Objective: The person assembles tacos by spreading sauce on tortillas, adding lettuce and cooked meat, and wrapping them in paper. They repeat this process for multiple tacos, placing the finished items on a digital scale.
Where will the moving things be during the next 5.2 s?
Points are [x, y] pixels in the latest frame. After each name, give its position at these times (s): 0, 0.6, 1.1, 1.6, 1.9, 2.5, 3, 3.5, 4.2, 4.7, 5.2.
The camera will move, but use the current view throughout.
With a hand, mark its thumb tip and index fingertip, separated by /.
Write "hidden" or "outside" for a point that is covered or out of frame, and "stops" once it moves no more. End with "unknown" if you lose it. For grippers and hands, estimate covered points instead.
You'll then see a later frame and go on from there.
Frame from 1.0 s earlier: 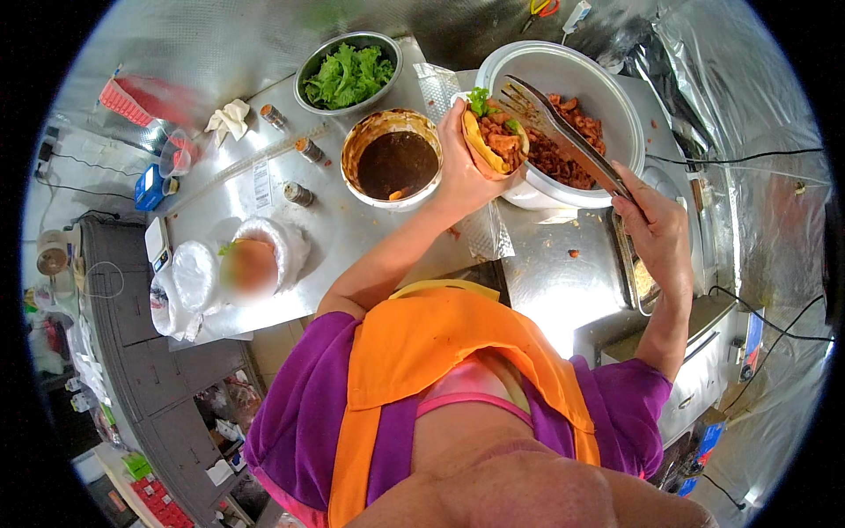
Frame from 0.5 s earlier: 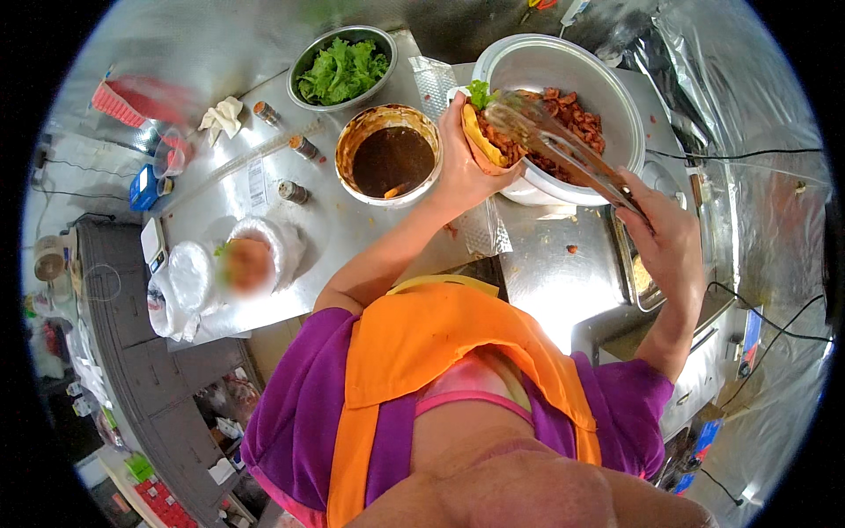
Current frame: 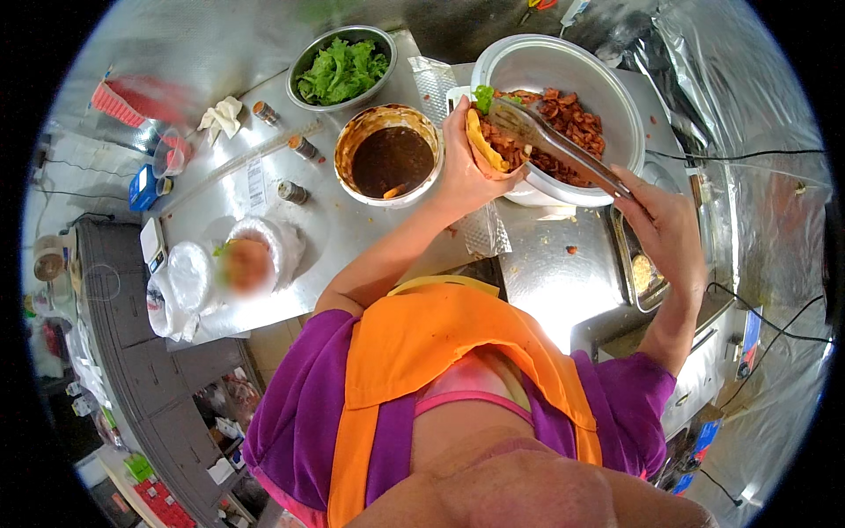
metal tongs: [560, 147] [566, 150] [552, 161] [560, 157] [608, 140] [585, 143] stops
paper-wrapped meat and lettuce taco: [495, 139] [491, 136] [491, 139] [481, 141] [475, 149] [360, 197] [232, 239] [214, 261] [233, 264] [236, 246] [236, 246]
paper-wrapped meat and lettuce taco: hidden [246, 253] [246, 253] [246, 253] [246, 253] [246, 253] [250, 251] [261, 287] [246, 287] [243, 270] [243, 270]
paper-wrapped meat and lettuce taco: hidden [243, 278] [243, 278] [243, 278] [243, 278] [243, 278] [243, 278] [273, 308] [293, 301] [313, 289] [313, 289]
plastic-lined white dish: [261, 257] [261, 257] [261, 257] [261, 257] [261, 257] [261, 257] [260, 260] [266, 282] [253, 280] [263, 277] [260, 278]
left hand: [519, 171]/[462, 101] [525, 171]/[460, 101] [517, 174]/[458, 100] [512, 178]/[449, 103] [509, 188]/[440, 110] [428, 206]/[336, 166] [238, 231]/[243, 221] [254, 285]/[261, 273] [239, 284]/[246, 277] [233, 300]/[244, 292] [245, 305]/[253, 296]
right hand: [622, 201]/[620, 163] [624, 216]/[626, 177] [613, 212]/[612, 174] [617, 221]/[620, 181] [630, 188]/[638, 149] [378, 229]/[392, 160] [260, 233]/[266, 196] [244, 265]/[244, 235] [264, 263]/[253, 247] [283, 252]/[279, 238] [272, 267]/[272, 261]

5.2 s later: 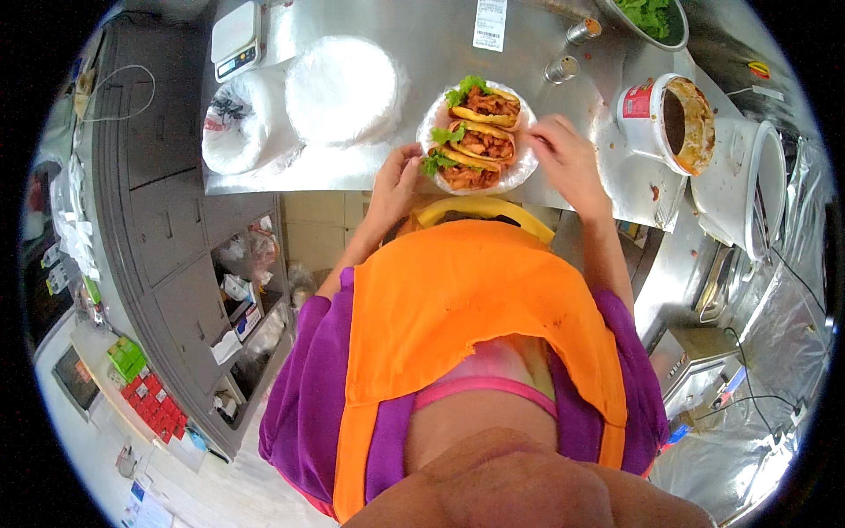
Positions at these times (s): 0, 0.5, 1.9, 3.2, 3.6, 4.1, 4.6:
plastic-lined white dish: [479, 139] [510, 122] stops
metal-topped seasoning shaker: [561, 69] [561, 69] [592, 106] [566, 115] [562, 136] [532, 179] [576, 145]
left hand: [414, 160]/[419, 150] [443, 150]/[448, 141] [526, 181]/[514, 191] [559, 190]/[569, 133] [553, 207]/[571, 154] [524, 225]/[549, 183] [533, 208]/[549, 158]
right hand: [534, 143]/[534, 135] [602, 159]/[601, 172] [578, 118]/[592, 85] [561, 131]/[575, 88] [558, 153]/[572, 115] [534, 194]/[550, 156] [570, 155]/[589, 123]

